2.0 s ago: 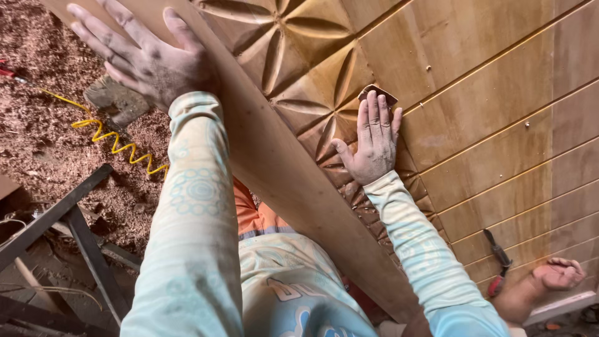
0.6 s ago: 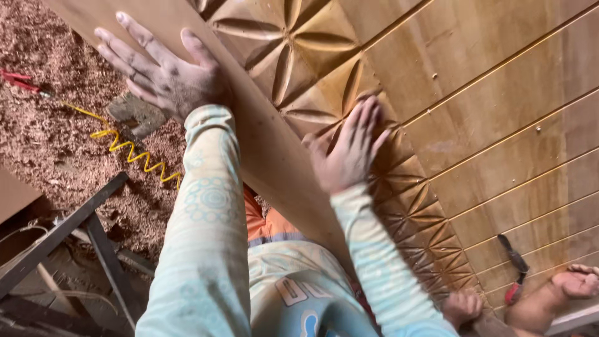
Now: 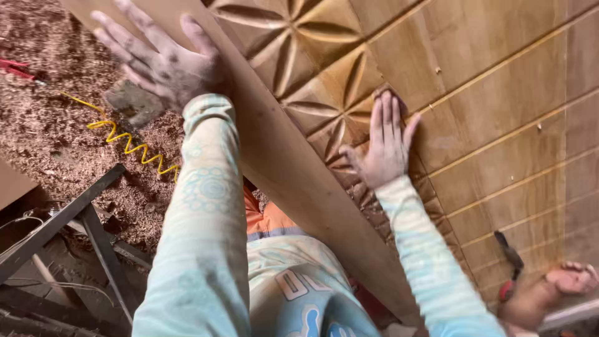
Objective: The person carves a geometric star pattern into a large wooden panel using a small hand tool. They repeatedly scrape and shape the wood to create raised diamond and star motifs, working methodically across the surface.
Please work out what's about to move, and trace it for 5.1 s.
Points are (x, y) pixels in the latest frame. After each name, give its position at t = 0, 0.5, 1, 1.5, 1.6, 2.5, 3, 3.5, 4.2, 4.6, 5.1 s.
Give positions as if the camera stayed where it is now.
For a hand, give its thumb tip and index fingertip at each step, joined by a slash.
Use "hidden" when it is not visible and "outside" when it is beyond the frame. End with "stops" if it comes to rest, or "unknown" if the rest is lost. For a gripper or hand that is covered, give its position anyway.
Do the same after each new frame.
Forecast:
small folded piece of reddish-brown sandpaper: (387, 97) (389, 91) (378, 96) (359, 83) (352, 77) (340, 84) (345, 95) (353, 93) (362, 95) (363, 105) (349, 78)
left hand: (176, 17)/outside (175, 35)/(117, 27) (344, 139)/(336, 107) (345, 136)/(338, 101) (347, 138)/(339, 102) (346, 147)/(342, 110) (351, 145)/(345, 112) (329, 137)/(316, 107) stops
right hand: (341, 148)/(382, 100) (356, 148)/(381, 97) (375, 107)/(386, 80) (367, 92)/(366, 76) (360, 86)/(354, 72) (353, 98)/(348, 83) (351, 95)/(349, 88) (352, 111)/(362, 88) (366, 101)/(366, 88) (363, 108)/(367, 106) (353, 90)/(353, 88)

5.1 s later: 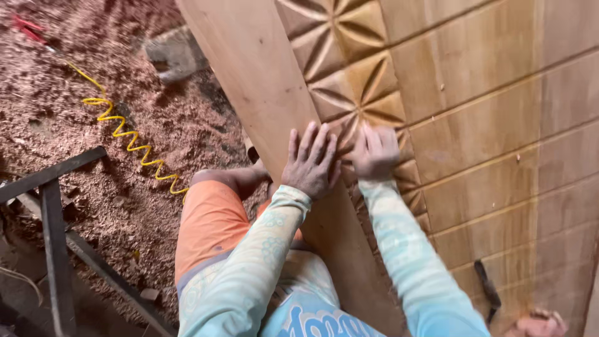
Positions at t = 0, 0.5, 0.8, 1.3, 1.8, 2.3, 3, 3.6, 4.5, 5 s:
small folded piece of reddish-brown sandpaper: (362, 119) (360, 122) (361, 130) (363, 132) (364, 131) (355, 132) (355, 130) (363, 130) (364, 134) (354, 154)
left hand: (337, 163)/(332, 136) (337, 168)/(332, 141) (336, 173)/(333, 146) (339, 170)/(335, 143) (335, 169)/(335, 142) (332, 174)/(333, 145) (326, 168)/(332, 142) stops
right hand: (364, 129)/(364, 127) (360, 136)/(362, 133) (358, 145)/(361, 135) (344, 162)/(365, 131) (344, 173)/(366, 142) (333, 173)/(357, 141) (335, 167)/(358, 141) (336, 161)/(367, 138) (339, 164)/(365, 140) (333, 173)/(359, 148)

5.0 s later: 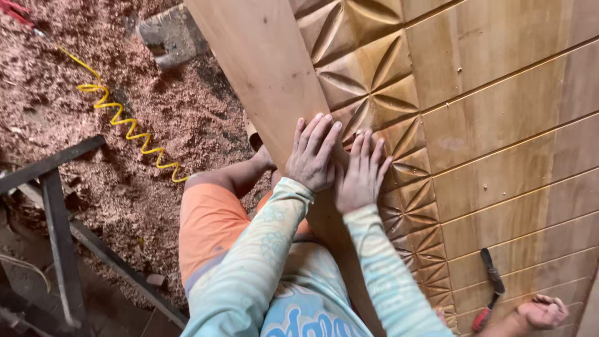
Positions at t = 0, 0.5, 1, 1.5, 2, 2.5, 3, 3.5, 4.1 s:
small folded piece of reddish-brown sandpaper: (359, 134) (367, 117) (365, 114) (352, 144) (357, 153) (346, 153) (366, 125) (366, 118) (368, 105)
left hand: (330, 153)/(336, 121) (332, 151)/(337, 121) (333, 158)/(337, 126) (335, 158)/(337, 122) (354, 162)/(347, 151) (343, 153)/(341, 160) (327, 154)/(331, 131) stops
right hand: (338, 154)/(365, 127) (341, 154)/(368, 126) (343, 147)/(371, 118) (367, 144)/(385, 123) (363, 167)/(364, 161) (350, 183)/(352, 159) (353, 147)/(363, 130) (356, 148)/(361, 128) (360, 136)/(363, 116)

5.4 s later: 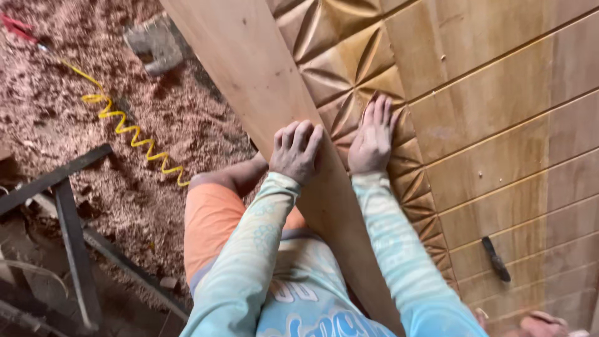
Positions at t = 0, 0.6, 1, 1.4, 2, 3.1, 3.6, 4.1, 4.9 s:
small folded piece of reddish-brown sandpaper: (376, 97) (391, 90) (389, 90) (380, 90) (368, 20) (396, 107) (396, 100) (393, 104) (375, 88)
left hand: (316, 151)/(319, 128) (315, 147)/(318, 125) (314, 147)/(317, 124) (314, 148)/(318, 125) (314, 149)/(318, 127) (318, 148)/(321, 124) (296, 115)/(287, 85) (297, 117)/(288, 85) (299, 117)/(292, 85)
right hand: (364, 130)/(368, 112) (379, 109)/(390, 88) (375, 115)/(386, 96) (375, 108)/(379, 87) (359, 59)/(364, 33) (402, 127)/(404, 108) (392, 102)/(408, 96) (389, 106)/(407, 108) (374, 96)/(389, 96)

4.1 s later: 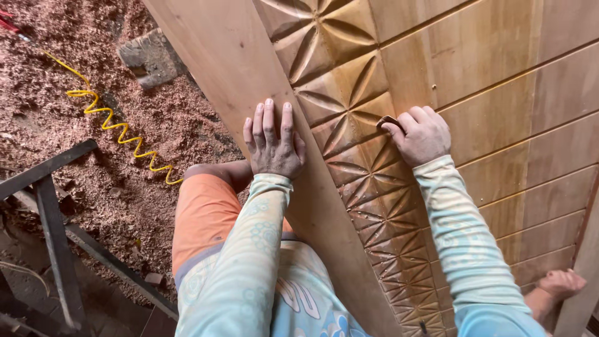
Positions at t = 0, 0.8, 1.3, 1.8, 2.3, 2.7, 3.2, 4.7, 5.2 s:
small folded piece of reddish-brown sandpaper: (387, 123) (371, 108) (394, 118) (362, 107) (388, 117) (396, 118) (371, 106) (370, 102) (402, 118)
right hand: (384, 125)/(401, 128) (370, 115)/(384, 116) (385, 114)/(402, 121) (365, 107)/(382, 111) (385, 122)/(403, 123) (391, 119)/(410, 122) (368, 112)/(384, 113) (370, 111)/(388, 113) (395, 118)/(411, 122)

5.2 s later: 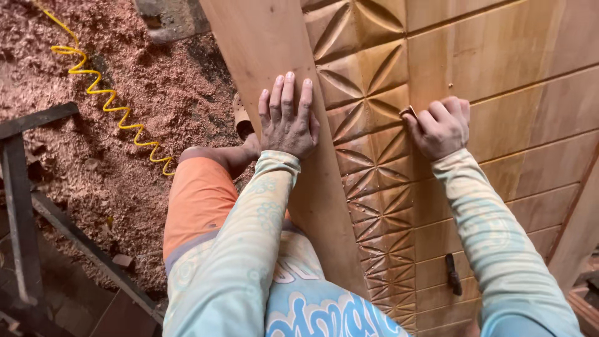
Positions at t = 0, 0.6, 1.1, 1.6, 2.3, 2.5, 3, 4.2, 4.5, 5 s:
small folded piece of reddish-brown sandpaper: (408, 112) (385, 95) (407, 113) (392, 112) (400, 113) (389, 113) (377, 106) (389, 113) (390, 115) (372, 106)
right hand: (401, 111)/(417, 117) (385, 103)/(401, 107) (400, 112)/(417, 116) (395, 114)/(414, 120) (400, 126)/(401, 113) (397, 129)/(392, 113) (390, 127)/(383, 111) (397, 125)/(387, 109) (400, 124)/(390, 109) (391, 124)/(381, 108)

